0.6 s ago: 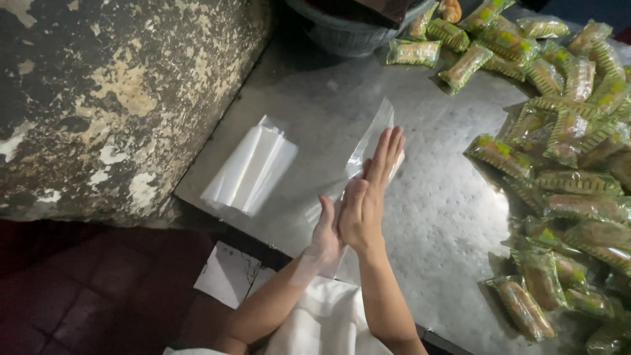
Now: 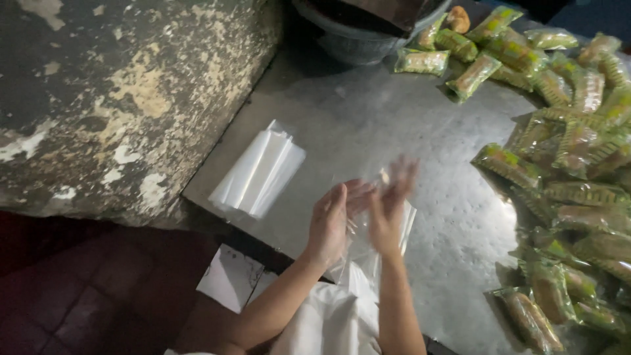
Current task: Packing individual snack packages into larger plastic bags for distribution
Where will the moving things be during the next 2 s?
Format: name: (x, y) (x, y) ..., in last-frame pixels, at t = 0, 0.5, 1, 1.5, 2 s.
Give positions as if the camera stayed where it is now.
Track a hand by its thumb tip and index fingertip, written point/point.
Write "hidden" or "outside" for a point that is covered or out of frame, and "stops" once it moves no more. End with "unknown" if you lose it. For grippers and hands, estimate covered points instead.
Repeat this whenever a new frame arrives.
clear plastic bag: (367, 229) (342, 227) (344, 216) (362, 202) (351, 195)
left hand: (340, 183)/(360, 177) (255, 171)/(269, 156) (301, 196)/(277, 181) (333, 180)/(336, 150) (296, 173)/(311, 139)
right hand: (377, 190)/(413, 163) (415, 258)/(421, 255) (369, 230)/(372, 188) (380, 163)/(378, 126) (346, 179)/(342, 162)

